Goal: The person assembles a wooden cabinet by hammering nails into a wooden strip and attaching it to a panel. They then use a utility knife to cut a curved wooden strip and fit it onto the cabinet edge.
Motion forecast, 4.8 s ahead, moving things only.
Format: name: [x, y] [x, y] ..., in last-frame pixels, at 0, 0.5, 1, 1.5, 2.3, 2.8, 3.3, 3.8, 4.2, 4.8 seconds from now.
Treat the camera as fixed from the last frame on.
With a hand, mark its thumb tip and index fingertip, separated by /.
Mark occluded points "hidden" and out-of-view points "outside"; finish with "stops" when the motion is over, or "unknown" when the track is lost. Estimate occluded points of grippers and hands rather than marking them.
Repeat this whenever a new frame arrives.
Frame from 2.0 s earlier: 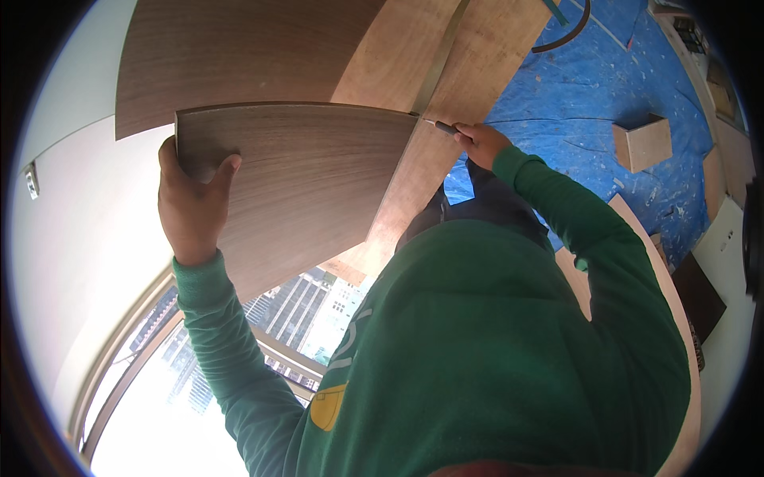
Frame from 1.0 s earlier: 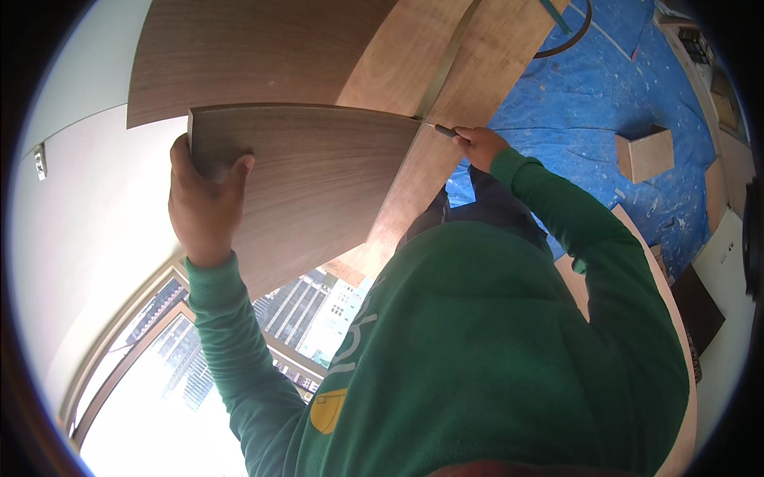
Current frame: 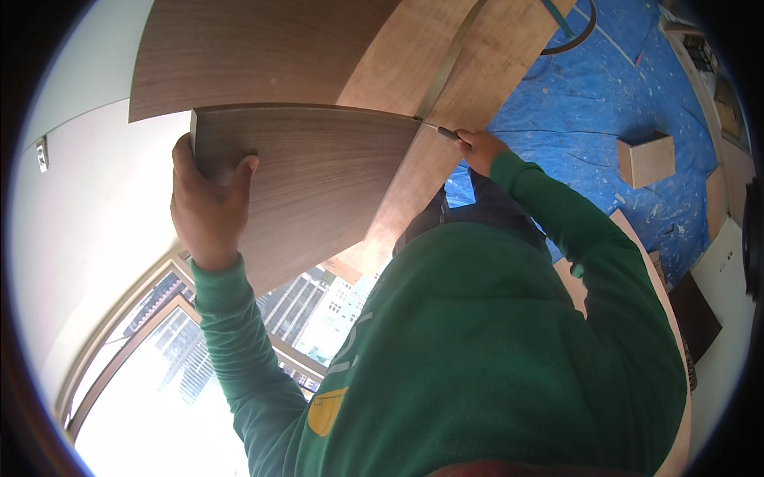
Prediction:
brown wood-grain panel: [307, 180] [308, 183] [308, 185] [307, 183] [310, 186] [318, 187] [309, 198] [300, 166] [297, 123] [311, 105]
black and orange utility knife: [452, 136] [449, 134] [467, 137] [466, 144] [461, 139] [462, 143] [463, 147] [468, 151] stops
left hand: [250, 156]/[198, 135] [252, 160]/[200, 139] [252, 162]/[200, 139] [249, 159]/[199, 136] [250, 162]/[199, 139] [261, 158]/[212, 131] [247, 177]/[212, 110] [185, 138]/[224, 114] [186, 117]/[225, 122] [188, 74]/[243, 135]
right hand: [463, 144]/[462, 136] [458, 141]/[459, 139] [474, 145]/[472, 139] [473, 149]/[472, 145] [468, 143]/[468, 141] [470, 152]/[470, 145] [467, 155]/[465, 148] [474, 159]/[475, 149] [474, 165]/[477, 160] [471, 158]/[472, 158]

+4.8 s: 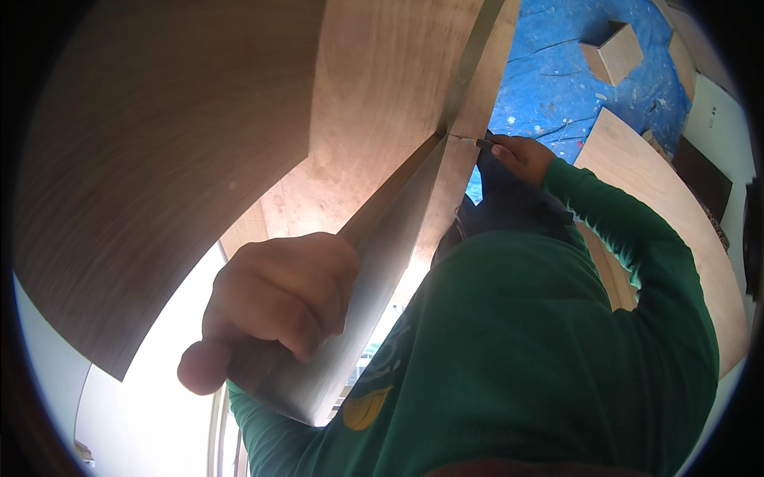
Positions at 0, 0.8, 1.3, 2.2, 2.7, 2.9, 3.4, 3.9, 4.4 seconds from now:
brown wood-grain panel: [376, 268] [364, 227] [357, 218] [363, 219] [374, 210] [370, 212] [380, 216] [371, 213] [368, 217]
black and orange utility knife: [488, 145] [488, 144] [496, 147] [495, 145] [504, 147] [497, 140] [494, 137] [516, 139] [492, 134]
left hand: [156, 379]/[300, 357] [160, 381]/[316, 358] [199, 391]/[335, 354] [285, 366]/[333, 350] [255, 372]/[345, 347] [281, 361]/[334, 352] [316, 369]/[343, 355] [271, 366]/[342, 352] [291, 373]/[334, 358]
right hand: [496, 150]/[490, 144] [496, 150]/[489, 139] [505, 152]/[500, 142] [502, 150]/[500, 141] [512, 151]/[508, 143] [507, 146]/[503, 138] [504, 137]/[500, 134] [522, 139]/[516, 134] [500, 136]/[495, 131]

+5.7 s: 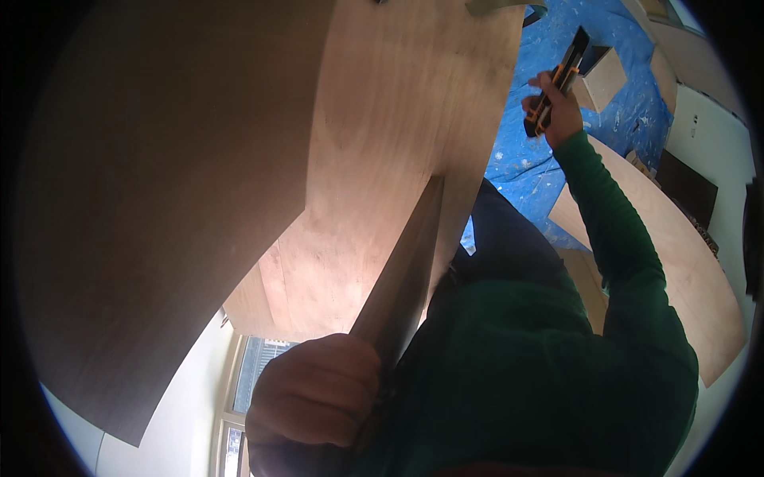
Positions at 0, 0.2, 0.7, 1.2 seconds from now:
brown wood-grain panel: [392, 304] [404, 315] [424, 328] [384, 357]
black and orange utility knife: [555, 86] [546, 32] outside hidden
long flexible wood-veneer edging strip: [501, 5] [501, 5] [501, 5] [541, 58]
left hand: outside/[351, 436] outside/[354, 436] outside/[358, 440] [186, 418]/[288, 406]
right hand: [538, 79]/[539, 79] [536, 14]/[537, 11] outside outside

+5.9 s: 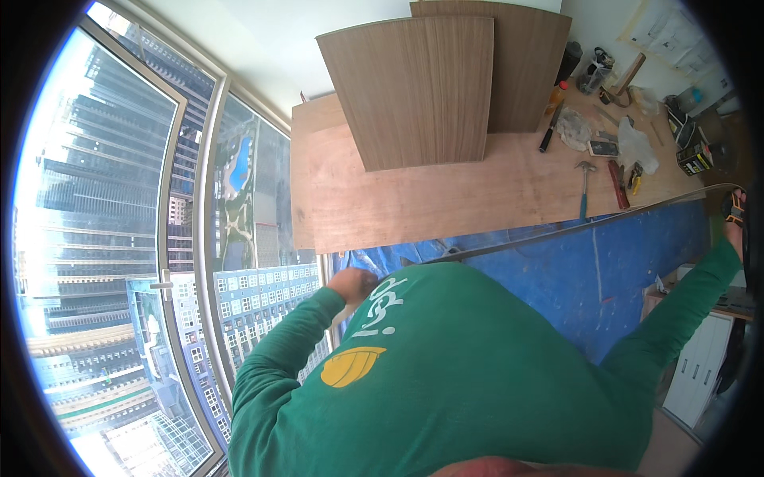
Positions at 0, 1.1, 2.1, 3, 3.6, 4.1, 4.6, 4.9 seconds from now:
black and orange utility knife: [735, 207] [623, 191] [587, 175] [608, 179] [638, 184] stops
long flexible wood-veneer edging strip: [561, 229] [508, 197] [444, 211] [529, 127] [541, 201] [571, 170] [519, 64] [522, 33]
left hand: [376, 293]/[372, 286] [351, 268]/[356, 286] [321, 322]/[325, 338] [526, 187]/[512, 230] [468, 274]/[451, 284] [462, 232]/[452, 232] [480, 202]/[439, 195] [542, 198]/[544, 165]

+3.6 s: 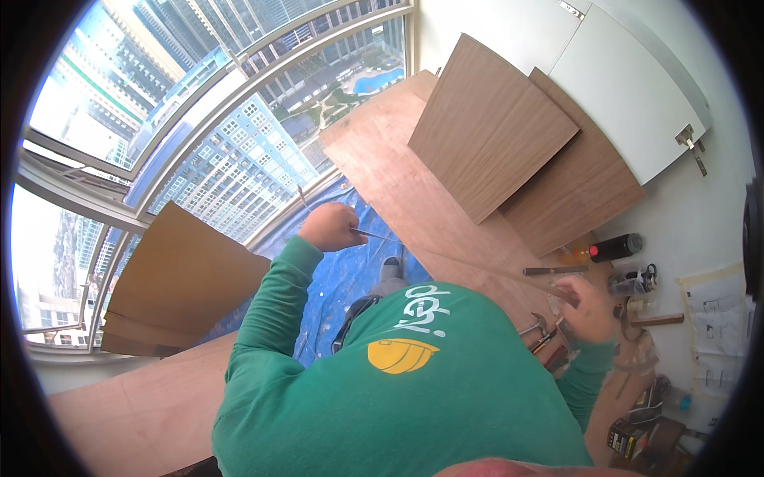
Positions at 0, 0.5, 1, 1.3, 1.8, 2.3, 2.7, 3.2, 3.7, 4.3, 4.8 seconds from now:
long flexible wood-veneer edging strip: [460, 260] [495, 250] [537, 140] [557, 118] [575, 181] [511, 163] [504, 186] [489, 184] [508, 192] [522, 210] [519, 206]
left hand: [363, 241]/[349, 233] [385, 199]/[380, 191] [423, 210]/[407, 175] [454, 245]/[484, 229] [494, 246]/[498, 227] [519, 203]/[526, 235] [482, 168]/[512, 203] [456, 135]/[497, 161] [481, 153]/[522, 194] [497, 177]/[531, 241] [492, 178]/[519, 252]
right hand: [560, 305]/[561, 284] [629, 336]/[636, 334] [641, 312]/[636, 304] [661, 265]/[649, 261] [608, 248]/[599, 233] [541, 257]/[531, 251] [516, 263]/[508, 270] [509, 281]/[507, 293] [503, 293]/[497, 295] [524, 306]/[504, 304] [523, 303]/[508, 303]

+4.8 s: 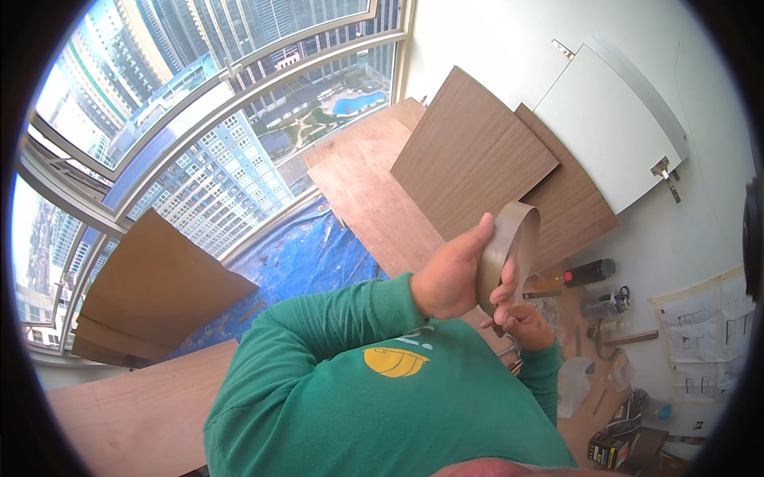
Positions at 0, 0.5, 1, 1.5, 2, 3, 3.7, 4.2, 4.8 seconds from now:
long flexible wood-veneer edging strip: [503, 236] [496, 227] [473, 227] [464, 214] [473, 240] [476, 227] [523, 211] [543, 197] [538, 221]
left hand: [482, 211]/[506, 278] [488, 212]/[501, 266] [483, 216]/[491, 253] [471, 224]/[488, 261] [435, 185]/[475, 227] [493, 216]/[502, 245] [512, 291]/[529, 267] [496, 323]/[533, 265] [491, 315]/[509, 285]
right hand: [504, 325]/[488, 325] [504, 331]/[484, 321] [480, 336]/[471, 322] [487, 307]/[491, 297] [486, 315]/[489, 311] [473, 314]/[479, 297] [532, 294]/[510, 289] [549, 281]/[534, 269] [523, 290]/[522, 288]

